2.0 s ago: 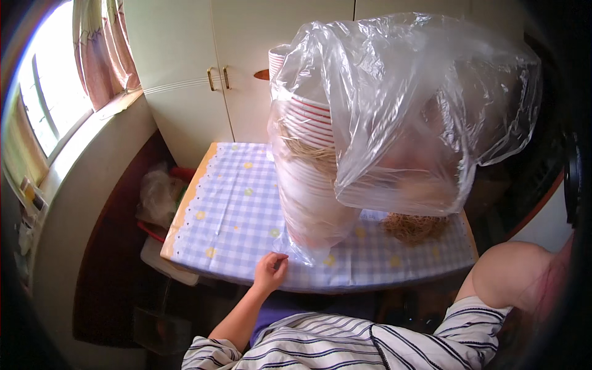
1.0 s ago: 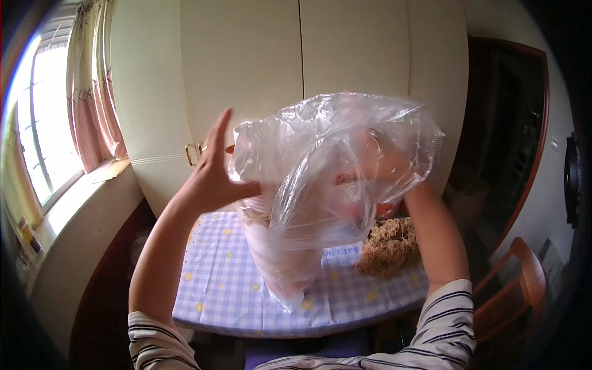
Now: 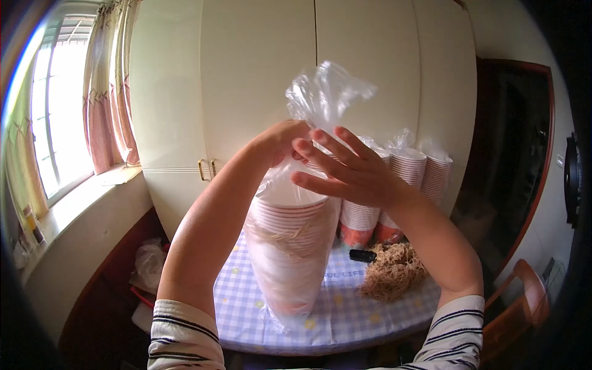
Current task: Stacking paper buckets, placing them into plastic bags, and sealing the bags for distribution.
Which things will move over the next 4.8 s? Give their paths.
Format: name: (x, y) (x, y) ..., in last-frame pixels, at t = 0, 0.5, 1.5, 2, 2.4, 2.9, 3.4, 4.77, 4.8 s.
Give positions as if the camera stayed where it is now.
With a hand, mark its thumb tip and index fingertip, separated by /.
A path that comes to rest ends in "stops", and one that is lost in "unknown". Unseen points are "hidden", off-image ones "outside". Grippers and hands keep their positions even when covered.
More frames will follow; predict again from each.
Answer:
left hand: (315, 139)/(318, 143) (324, 147)/(322, 151) (322, 152)/(315, 159) (320, 147)/(315, 159) (310, 143)/(297, 145) (306, 163)/(300, 189) (273, 117)/(282, 111) (292, 144)/(296, 150) (296, 141)/(299, 162)
right hand: (324, 163)/(297, 160) (351, 125)/(355, 126) (360, 124)/(363, 125) (358, 199)/(358, 201) (356, 173)/(345, 203) (257, 230)/(231, 244) (299, 247)/(292, 239) (324, 148)/(331, 150) (322, 155)/(329, 159)

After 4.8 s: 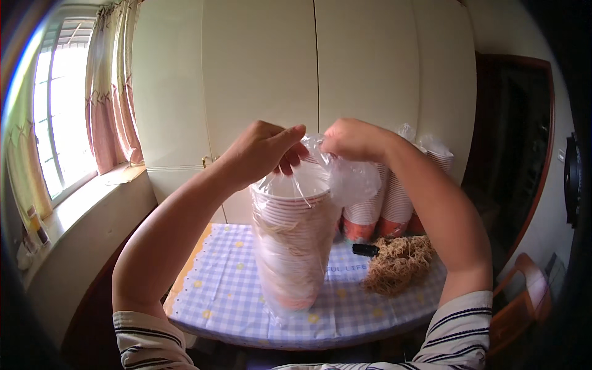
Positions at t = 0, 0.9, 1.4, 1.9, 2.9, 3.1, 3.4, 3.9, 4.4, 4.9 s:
left hand: (299, 134)/(301, 155) (269, 123)/(269, 120) (291, 135)/(295, 131) (284, 142)/(290, 141) (306, 136)/(306, 140) (303, 137)/(303, 142) (304, 139)/(308, 152) (320, 137)/(319, 142) (311, 131)/(312, 138) (295, 129)/(299, 129)
right hand: (324, 148)/(331, 152) (307, 167)/(315, 166) (306, 122)/(287, 101) (299, 146)/(292, 104) (319, 139)/(317, 124) (318, 154)/(314, 127) (330, 144)/(329, 138) (339, 153)/(337, 168) (334, 156)/(313, 140) (322, 132)/(321, 127)

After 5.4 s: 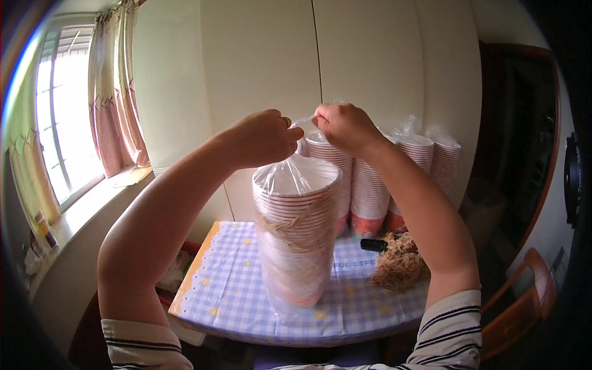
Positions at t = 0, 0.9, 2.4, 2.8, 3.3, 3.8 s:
left hand: (276, 143)/(274, 142) (282, 158)/(271, 156) (284, 137)/(279, 151) (280, 133)/(280, 152) (276, 129)/(279, 156) (281, 139)/(282, 158)
right hand: (314, 118)/(320, 122) (301, 156)/(300, 152) (284, 172)/(290, 156) (282, 177)/(284, 163) (285, 183)/(286, 174) (282, 194)/(277, 178)

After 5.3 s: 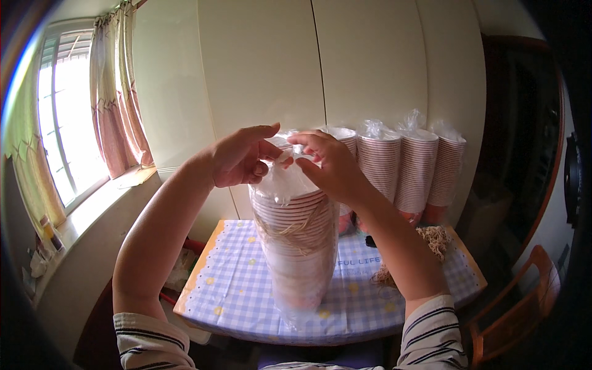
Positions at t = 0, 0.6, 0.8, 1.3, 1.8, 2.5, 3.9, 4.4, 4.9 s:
left hand: (277, 125)/(289, 159) (273, 142)/(280, 159) (272, 144)/(278, 158) (281, 154)/(277, 161) (278, 157)/(277, 144) (280, 154)/(277, 144) (282, 160)/(276, 141) (283, 170)/(282, 134) (282, 171)/(282, 159)
right hand: (300, 157)/(294, 141) (296, 167)/(289, 158) (292, 168)/(286, 156) (289, 168)/(286, 159) (290, 168)/(284, 160) (292, 171)/(291, 164) (287, 166)/(284, 162) (285, 164)/(293, 158) (293, 151)/(295, 157)

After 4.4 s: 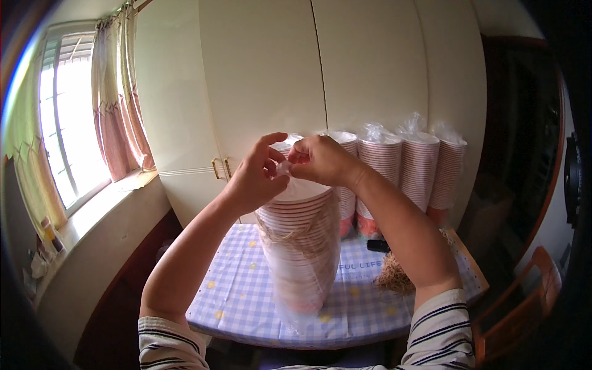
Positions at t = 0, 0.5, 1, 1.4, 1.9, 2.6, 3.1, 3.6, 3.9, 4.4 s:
left hand: (285, 175)/(283, 139) (283, 176)/(283, 164) (284, 182)/(286, 172) (283, 168)/(284, 160) (289, 158)/(285, 157) (297, 173)/(283, 165) (295, 155)/(284, 149) (293, 155)/(291, 160) (299, 166)/(295, 173) (290, 169)/(282, 152)
right hand: (286, 168)/(295, 162) (295, 156)/(297, 162) (296, 164)/(296, 164) (301, 156)/(301, 154) (301, 150)/(300, 152) (302, 154)/(303, 155) (297, 143)/(299, 145) (300, 143)/(299, 145) (300, 148)/(300, 151) (302, 157)/(302, 159)

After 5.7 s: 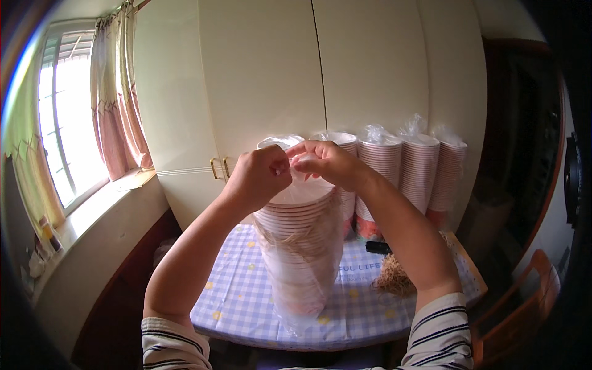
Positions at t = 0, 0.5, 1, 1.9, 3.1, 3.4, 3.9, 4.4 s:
stack of paper buckets in a clear plastic bag: (298, 240) (297, 240) (297, 239) (296, 239) (299, 240) (299, 240) (271, 234) (234, 213)
left hand: (288, 174)/(283, 166) (277, 180)/(275, 175) (276, 183)/(275, 178) (268, 189)/(267, 188) (269, 187)/(270, 180) (269, 292)/(237, 265) (297, 299)/(258, 289) (261, 268)/(225, 261)
right hand: (296, 168)/(290, 160) (293, 183)/(291, 172) (292, 183)/(288, 173) (293, 189)/(291, 179) (322, 170)/(316, 161) (358, 263)/(361, 247) (303, 285)/(302, 273) (303, 286)/(300, 285)

